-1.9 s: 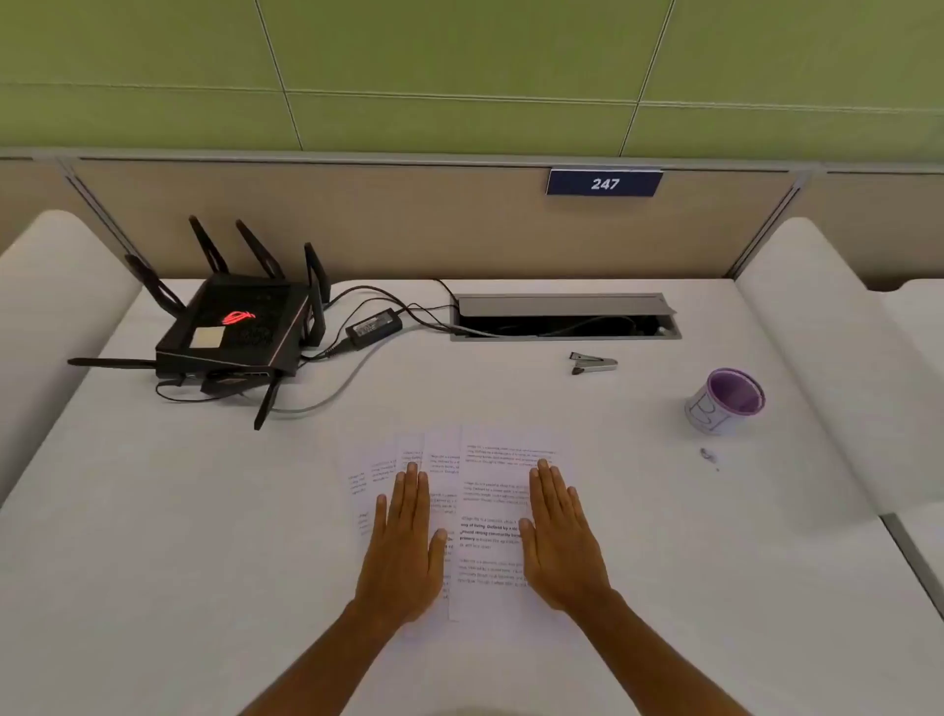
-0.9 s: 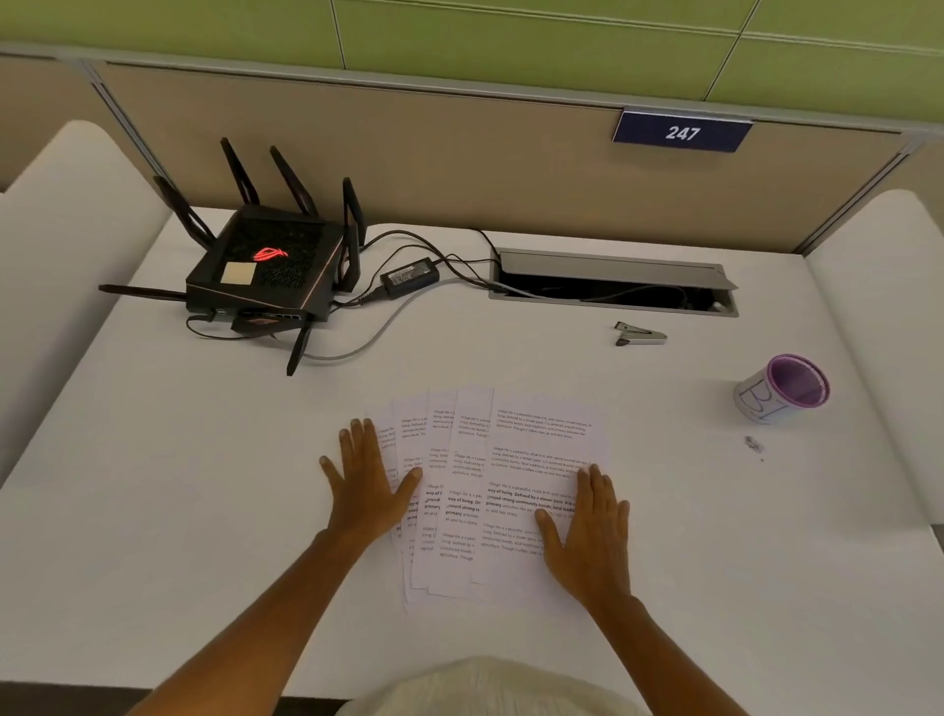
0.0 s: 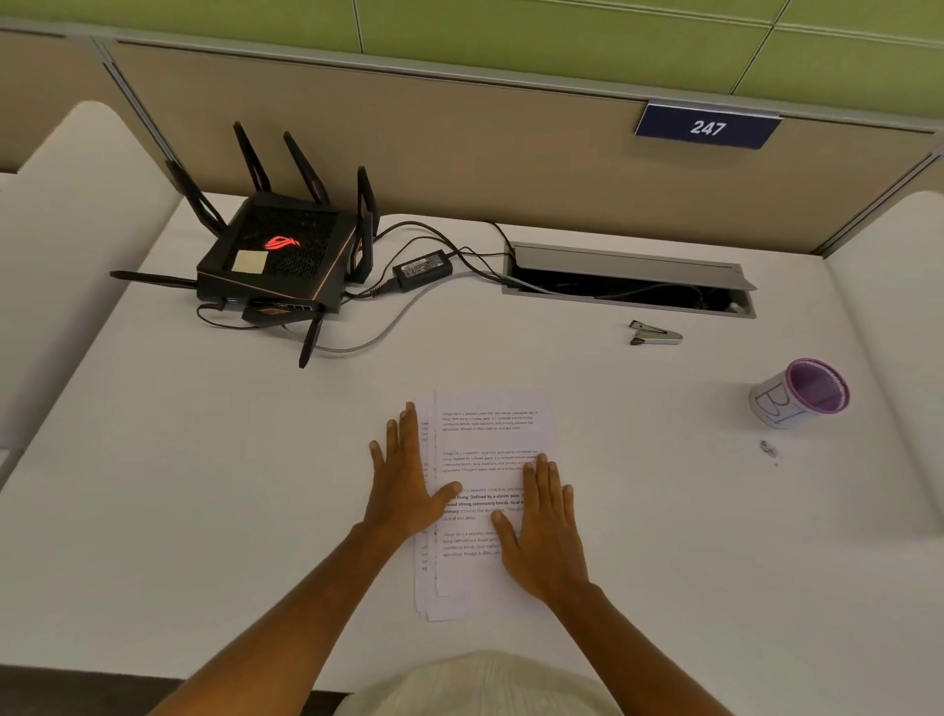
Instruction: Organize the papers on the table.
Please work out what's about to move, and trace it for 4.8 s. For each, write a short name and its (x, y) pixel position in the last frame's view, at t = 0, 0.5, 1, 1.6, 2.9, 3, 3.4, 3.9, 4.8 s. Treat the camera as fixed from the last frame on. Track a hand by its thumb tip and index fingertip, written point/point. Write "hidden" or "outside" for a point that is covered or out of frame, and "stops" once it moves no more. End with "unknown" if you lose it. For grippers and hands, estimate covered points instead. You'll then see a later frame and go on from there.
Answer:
stack of printed papers: (484, 499) (486, 497) (490, 496) (503, 506) (524, 464) (519, 474) (460, 475) (510, 480) (524, 458)
left hand: (465, 478)/(409, 409) (463, 474)/(414, 404) (452, 483)/(424, 445) (470, 478)/(457, 448) (495, 478)/(480, 460) (488, 482)/(476, 466) (447, 489)/(425, 466) (398, 476)/(390, 455) (447, 468)/(436, 454)
right hand: (498, 510)/(534, 461) (499, 515)/(535, 463) (540, 497)/(594, 447) (555, 490)/(557, 463) (569, 475)/(575, 451) (566, 482)/(570, 463) (565, 523)/(558, 508) (599, 487)/(599, 470) (607, 473)/(609, 460)

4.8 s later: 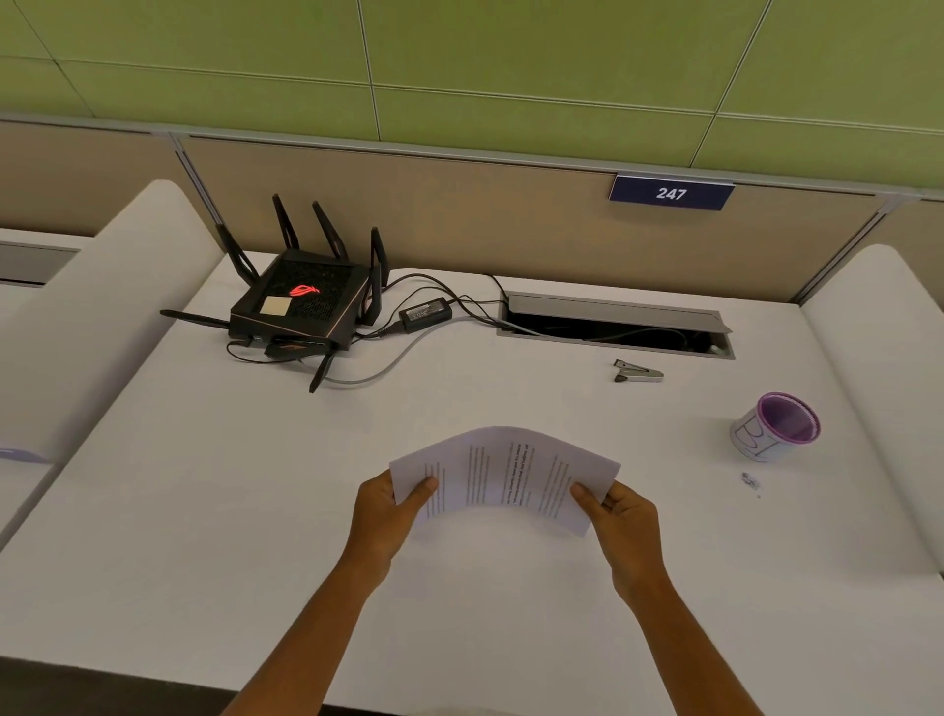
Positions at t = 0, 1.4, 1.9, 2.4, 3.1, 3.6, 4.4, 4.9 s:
stack of printed papers: (503, 472) (496, 485) (506, 470) (500, 477) (451, 496) (486, 521) (491, 496) (501, 545)
left hand: (432, 479)/(424, 467) (438, 482)/(432, 461) (459, 472)/(452, 448) (456, 478)/(452, 461) (423, 514)/(412, 493) (393, 510)/(385, 492) (407, 499)/(403, 483) (412, 571)/(409, 539)
right hand: (578, 487)/(580, 475) (543, 489)/(538, 476) (546, 482)/(543, 466) (542, 487)/(540, 471) (527, 523)/(527, 507) (567, 505)/(561, 495) (573, 491)/(569, 479) (560, 464)/(555, 460)

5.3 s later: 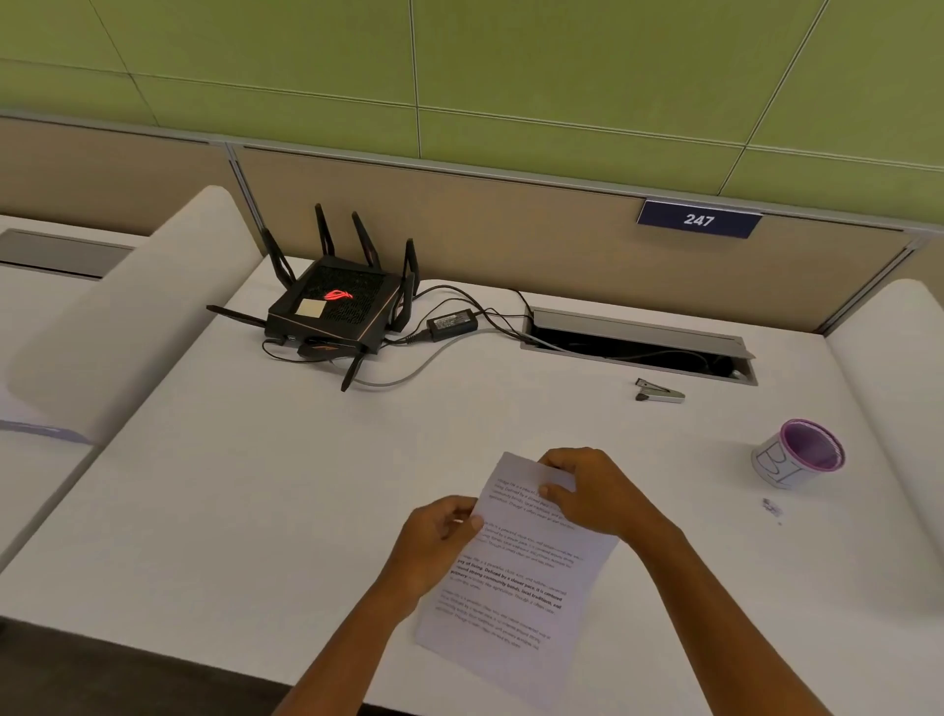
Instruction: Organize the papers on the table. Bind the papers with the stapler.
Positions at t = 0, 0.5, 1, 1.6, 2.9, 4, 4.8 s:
stack of printed papers: (513, 579) (512, 571) (499, 554) (507, 523) (474, 585) (465, 585) (467, 583)
small silver stapler: (659, 391) (659, 391) (659, 391) (649, 386) (500, 469) (494, 468) (492, 470)
left hand: (478, 514)/(485, 506) (493, 474)/(502, 481) (473, 475)/(484, 476) (476, 456)/(486, 456) (476, 478)/(484, 483) (487, 482)/(485, 466) (485, 477)/(482, 478)
right hand: (543, 487)/(537, 483) (536, 486)/(531, 484) (610, 444)/(619, 419) (646, 401)/(648, 382) (492, 486)/(484, 463) (493, 471)/(487, 464) (498, 470)/(488, 470)

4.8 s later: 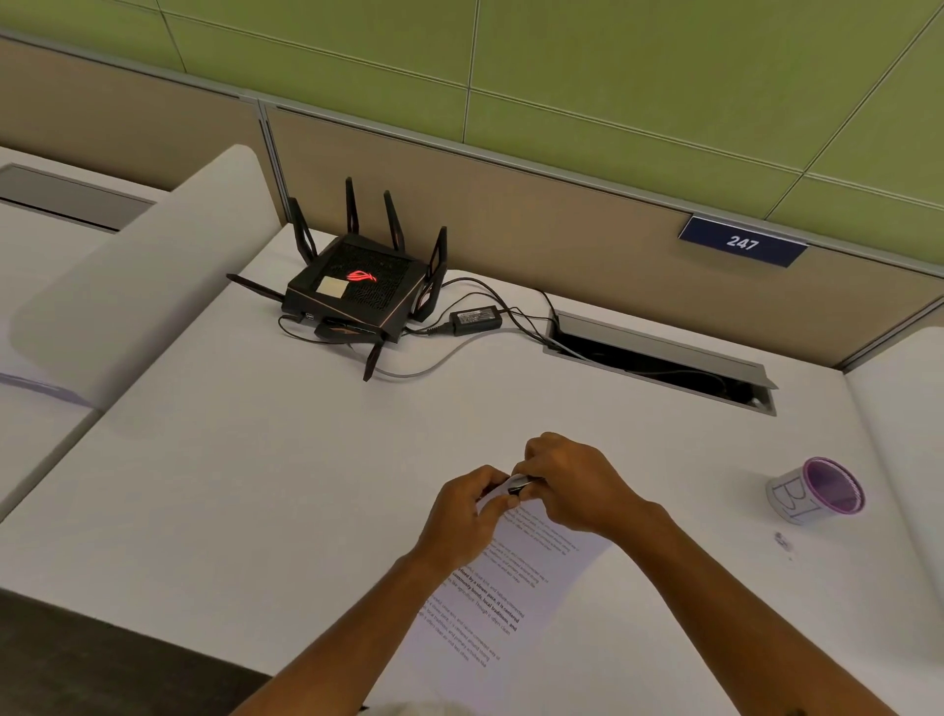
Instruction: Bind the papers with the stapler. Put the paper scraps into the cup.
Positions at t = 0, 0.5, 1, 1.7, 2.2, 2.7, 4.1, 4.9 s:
stack of printed papers: (487, 598) (487, 588) (489, 582) (520, 541) (520, 527) (518, 528) (548, 510) (560, 515)
small silver stapler: (524, 484) (547, 471) (597, 465) (675, 434) (682, 412) (681, 409) (690, 415) (690, 415)
left hand: (514, 490)/(508, 490) (506, 490)/(499, 458) (502, 481)/(500, 467) (501, 471)/(498, 458) (492, 467)/(487, 454) (491, 466)/(485, 454) (562, 494)/(557, 442) (606, 553)/(562, 447)
right hand: (527, 484)/(516, 482) (532, 486)/(527, 457) (581, 479)/(581, 457) (676, 451)/(670, 431) (687, 431)/(679, 409) (683, 430)/(682, 401) (570, 477)/(567, 453) (615, 475)/(589, 451)

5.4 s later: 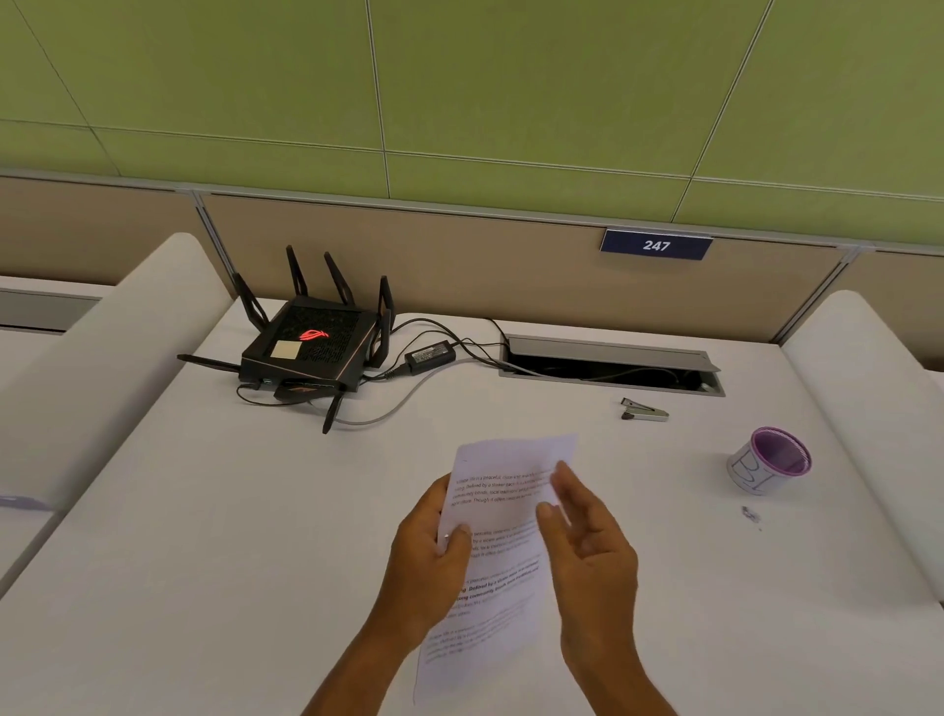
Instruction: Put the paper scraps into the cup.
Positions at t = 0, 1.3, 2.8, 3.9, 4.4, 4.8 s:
stack of printed papers: (494, 561) (478, 497) (467, 425) (511, 435) stops
left hand: (470, 517)/(471, 480) (435, 495)/(434, 461) (439, 439)/(409, 409) (658, 552)/(619, 503) stops
right hand: (541, 511)/(561, 469) (523, 498)/(526, 489) (506, 438)/(527, 413) (725, 548)/(748, 518) (768, 555)/(800, 534) (742, 537)/(790, 523)

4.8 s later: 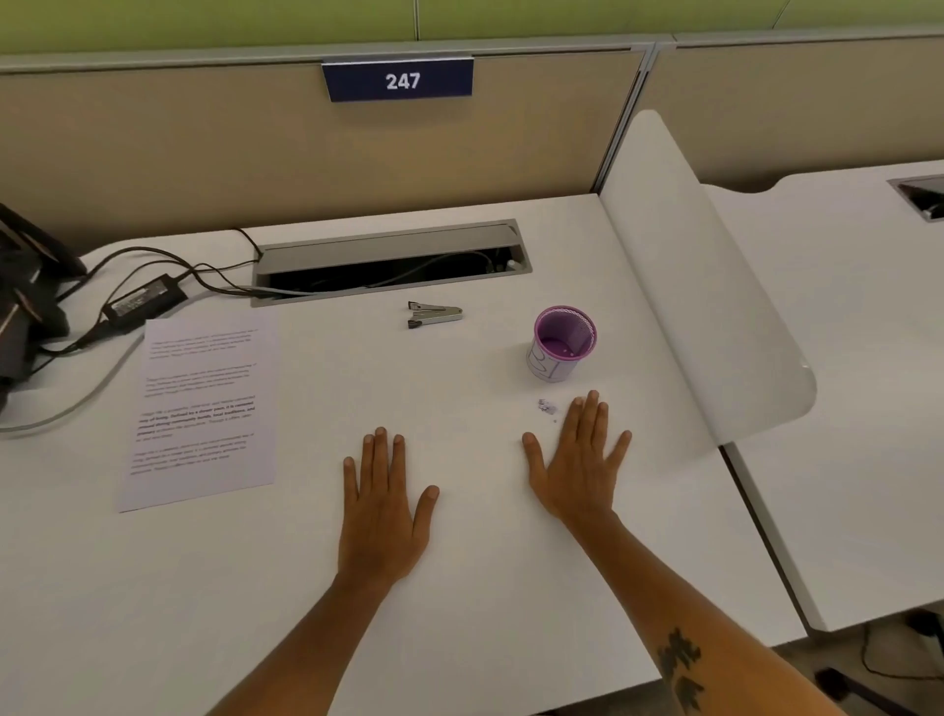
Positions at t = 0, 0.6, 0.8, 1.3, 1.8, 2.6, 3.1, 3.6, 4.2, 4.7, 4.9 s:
small paper scraps: (547, 407) (547, 407) (547, 407) (540, 403) (541, 410) (589, 344) (569, 329) (567, 324) hidden hidden hidden
right hand: (532, 437)/(583, 407) (529, 432)/(571, 400) (544, 430)/(566, 398) (556, 420)/(535, 398) (562, 431)/(547, 420) (592, 352)/(592, 342) (581, 330)/(571, 325) (581, 330)/(574, 321) (567, 407)/(576, 387) (505, 435)/(548, 405) (525, 424)/(570, 395)

